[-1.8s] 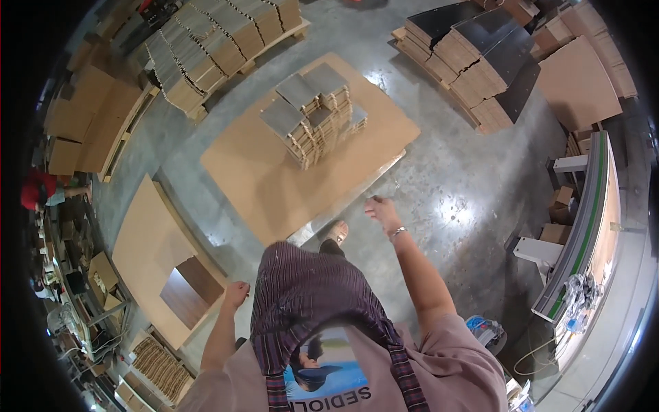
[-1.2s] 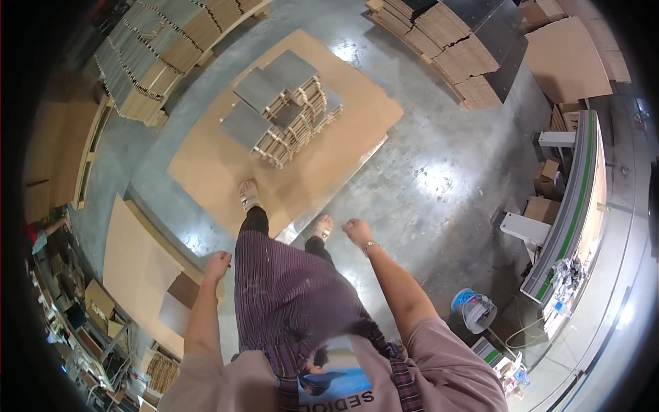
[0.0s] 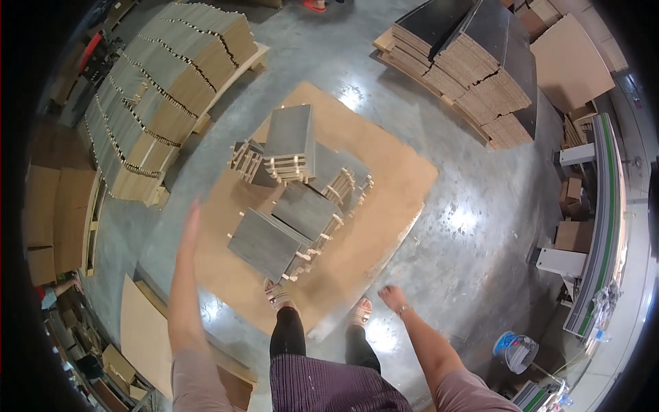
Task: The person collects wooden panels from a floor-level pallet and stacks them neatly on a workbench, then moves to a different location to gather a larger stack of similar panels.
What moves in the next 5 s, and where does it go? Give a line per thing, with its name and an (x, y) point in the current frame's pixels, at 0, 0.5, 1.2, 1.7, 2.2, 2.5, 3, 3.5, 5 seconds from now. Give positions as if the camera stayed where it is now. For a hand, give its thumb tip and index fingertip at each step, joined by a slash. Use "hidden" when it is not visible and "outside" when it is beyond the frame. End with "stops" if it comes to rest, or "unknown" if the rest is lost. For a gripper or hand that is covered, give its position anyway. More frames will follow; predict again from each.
left hand: (199, 204)/(200, 200) (274, 404)/(276, 406) (246, 409)/(253, 409) (152, 380)/(158, 381) (133, 351)/(140, 353) (101, 288)/(106, 292) (103, 170)/(106, 175) (155, 153)/(155, 154) (232, 114)/(228, 103)
right hand: (378, 290)/(382, 291) (381, 321)/(384, 320) (345, 335)/(352, 330) (253, 359)/(262, 357) (198, 314)/(209, 310) (158, 227)/(168, 228) (141, 187)/(148, 193) (149, 209)/(155, 213) (166, 175)/(176, 178)

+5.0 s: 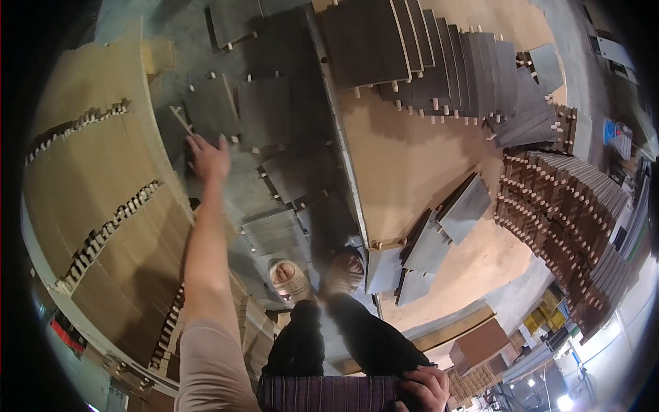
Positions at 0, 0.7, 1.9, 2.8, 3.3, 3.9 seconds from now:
stack of grey doweled panels: (191, 139) (203, 170) (245, 128) (245, 128) (279, 123) (354, 182)
left hand: (220, 137)/(192, 135) (220, 164)/(215, 147) (257, 123)/(235, 129) (230, 128)/(231, 123) (224, 96)/(237, 86) (245, 67)/(231, 45)
right hand: (400, 403)/(408, 383) (378, 393)/(382, 375) (288, 145)/(297, 120) (285, 101)/(296, 93) (300, 127)/(302, 88) (373, 174)/(363, 136)

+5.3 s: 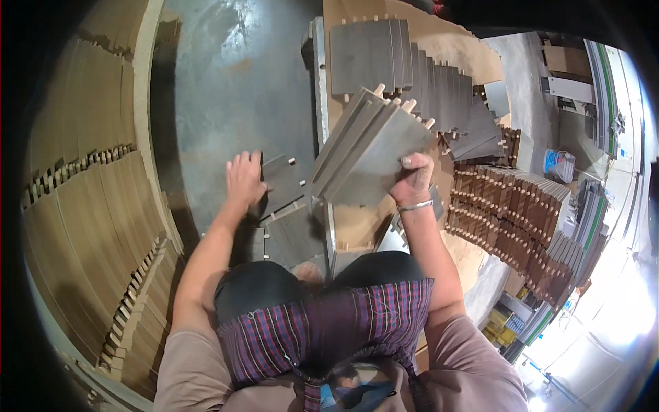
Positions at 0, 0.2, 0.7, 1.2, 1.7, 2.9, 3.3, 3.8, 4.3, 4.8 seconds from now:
stack of grey doweled panels: (373, 151) (367, 149) (384, 238) (371, 340) (364, 367) (373, 393) (389, 361) (399, 351) (372, 362) (402, 349)
grey doweled panel: (293, 237) (293, 237) (285, 232) (291, 228) (231, 255) (288, 299) (326, 369) (381, 316) hidden hidden
grey doweled panel: (247, 245) (247, 245) (247, 245) (247, 245) (247, 245) (247, 245) (247, 245) (247, 245) (234, 252) (338, 343)
left hand: (266, 184)/(260, 158) (267, 176)/(259, 162) (270, 221)/(266, 219) (296, 240)/(276, 231) (246, 236)/(243, 230) (300, 283)/(299, 276) (306, 332)/(288, 300) (331, 319)/(338, 299) (239, 239)/(236, 234) (323, 337)/(295, 302)
right hand: (405, 160)/(398, 144) (398, 155)/(397, 152) (436, 245)/(432, 230) (421, 315)/(412, 294) (421, 346)/(392, 313) (365, 370)/(367, 352) (430, 364)/(409, 330) (424, 350)/(405, 322) (400, 352)/(387, 329) (444, 356)/(428, 330)

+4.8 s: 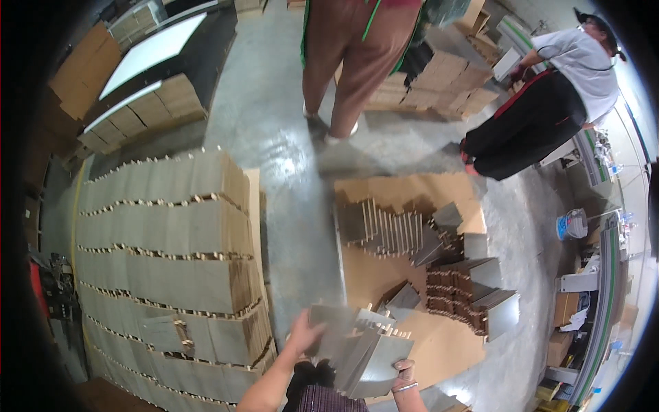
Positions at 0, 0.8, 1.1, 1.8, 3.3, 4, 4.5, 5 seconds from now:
stack of grey doweled panels: (371, 358) outside outside outside outside outside outside outside
left hand: (324, 326)/(317, 314) outside/(315, 383) outside outside unknown
right hand: (397, 366)/(389, 352) outside outside outside outside outside outside outside

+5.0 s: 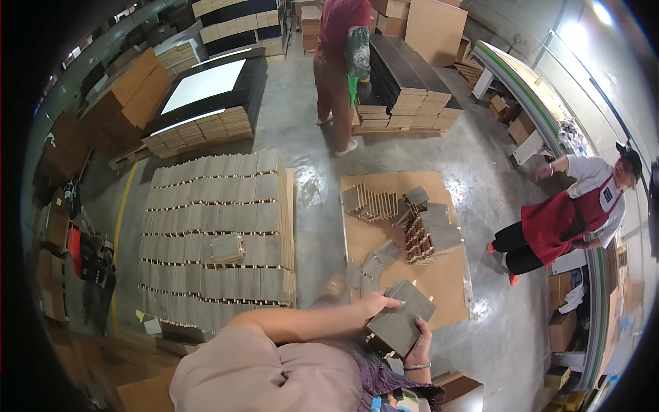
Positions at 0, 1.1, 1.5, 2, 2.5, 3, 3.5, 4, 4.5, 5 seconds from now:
stack of grey doweled panels: (399, 319) (396, 274) (376, 282) (380, 303) (384, 314) (379, 314) (392, 305) (396, 309) (381, 296) (382, 300)
grey doweled panel: (387, 252) (387, 252) (387, 252) (387, 252) (386, 253) (379, 263) (379, 273) (373, 294) (360, 290) hidden
grey doweled panel: hidden (356, 273) (356, 273) (356, 273) (356, 273) (356, 273) (356, 273) (356, 273) (355, 273) (374, 276)
left hand: (401, 303)/(404, 296) (399, 260)/(402, 262) (379, 267)/(382, 271) (378, 285)/(376, 287) (377, 260)/(373, 255) (377, 261)/(375, 258) (378, 269)/(370, 259) (371, 290)/(368, 285) (347, 280)/(343, 277) (363, 286)/(362, 284)
right hand: (418, 319)/(408, 313) (408, 279)/(402, 279) (387, 283)/(388, 288) (390, 303)/(389, 301) (394, 316)/(390, 312) (389, 315)/(383, 312) (400, 308)/(398, 303) (405, 311)/(402, 307) (389, 297)/(389, 291) (391, 293)/(390, 295)

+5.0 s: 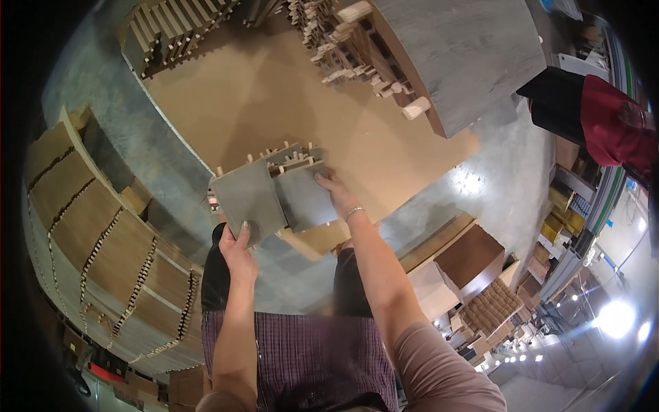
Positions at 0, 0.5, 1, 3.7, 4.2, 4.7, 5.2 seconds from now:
stack of grey doweled panels: (307, 195) (300, 188) (274, 200) outside outside outside outside
grey doweled panel: (248, 202) (261, 182) hidden hidden hidden hidden hidden
left hand: (245, 224)/(242, 216) (249, 183)/(256, 180) (239, 180)/(256, 180) unknown
right hand: (316, 177)/(320, 166) (337, 157)/(323, 162) (300, 168)/(302, 167) (503, 403)/(475, 408) outside outside (479, 388)/(436, 394)

